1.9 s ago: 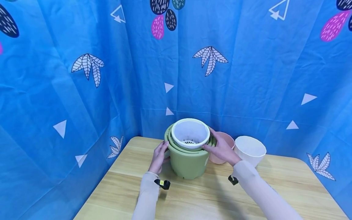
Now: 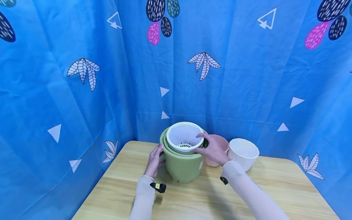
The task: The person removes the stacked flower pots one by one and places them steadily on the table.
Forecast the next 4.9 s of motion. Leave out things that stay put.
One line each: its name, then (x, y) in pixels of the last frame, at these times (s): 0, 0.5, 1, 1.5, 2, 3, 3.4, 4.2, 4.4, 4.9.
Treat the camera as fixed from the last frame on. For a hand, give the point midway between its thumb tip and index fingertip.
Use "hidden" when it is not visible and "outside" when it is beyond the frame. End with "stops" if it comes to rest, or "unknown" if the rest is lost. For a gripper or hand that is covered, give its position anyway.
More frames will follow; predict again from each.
white plastic flower pot with slotted base: (185, 138) (185, 138) (186, 137) (186, 138) (186, 137) (187, 131) (188, 127) (212, 121) (217, 122) (225, 130)
right hand: (192, 144) (193, 145) (194, 145) (194, 144) (194, 144) (196, 136) (199, 130) (224, 124) (229, 125) (237, 133)

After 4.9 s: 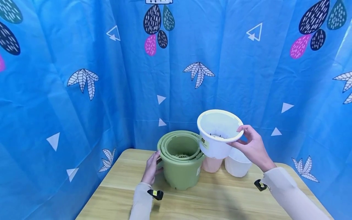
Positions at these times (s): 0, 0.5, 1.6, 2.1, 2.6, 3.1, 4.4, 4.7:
white plastic flower pot with slotted base: (219, 134) (230, 139) (238, 160) (237, 166) (236, 173) (236, 179) stops
right hand: (232, 137) (243, 144) (250, 166) (249, 171) (247, 177) (247, 182) (247, 185) (245, 183)

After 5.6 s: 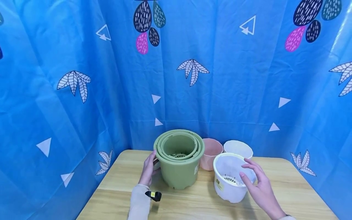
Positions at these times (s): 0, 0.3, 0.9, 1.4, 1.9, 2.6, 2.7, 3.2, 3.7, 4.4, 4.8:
right hand: (239, 171) (229, 173) (200, 178) (189, 189) (184, 192) (176, 164) (173, 164) (171, 160) (172, 160) (178, 157) (180, 151)

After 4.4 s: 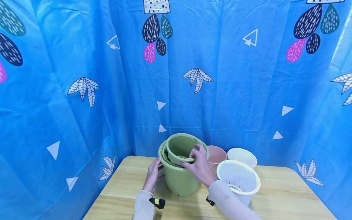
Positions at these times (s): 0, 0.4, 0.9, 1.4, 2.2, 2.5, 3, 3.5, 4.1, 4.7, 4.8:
right hand: (183, 162) (185, 157) (186, 149) (184, 157) stops

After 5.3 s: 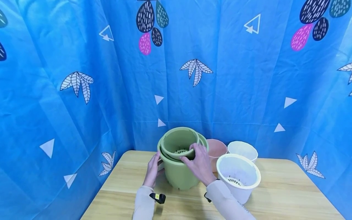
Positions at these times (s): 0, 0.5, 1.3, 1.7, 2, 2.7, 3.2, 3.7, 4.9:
small green plastic flower pot: (180, 144) (180, 144) (181, 144) (183, 142) (182, 141) (184, 138) (187, 138) (197, 136) (217, 137)
right hand: (183, 155) (183, 155) (185, 154) (187, 150) (188, 149) (191, 141) (195, 139) (207, 136) (228, 139)

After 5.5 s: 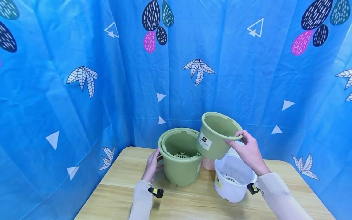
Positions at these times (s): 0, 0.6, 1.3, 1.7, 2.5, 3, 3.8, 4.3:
small green plastic flower pot: (219, 136) (219, 134) (216, 133) (210, 132) (213, 134) (226, 136) (245, 140) (250, 145)
right hand: (229, 139) (231, 139) (226, 137) (221, 137) (222, 138) (237, 139) (257, 144) (263, 150)

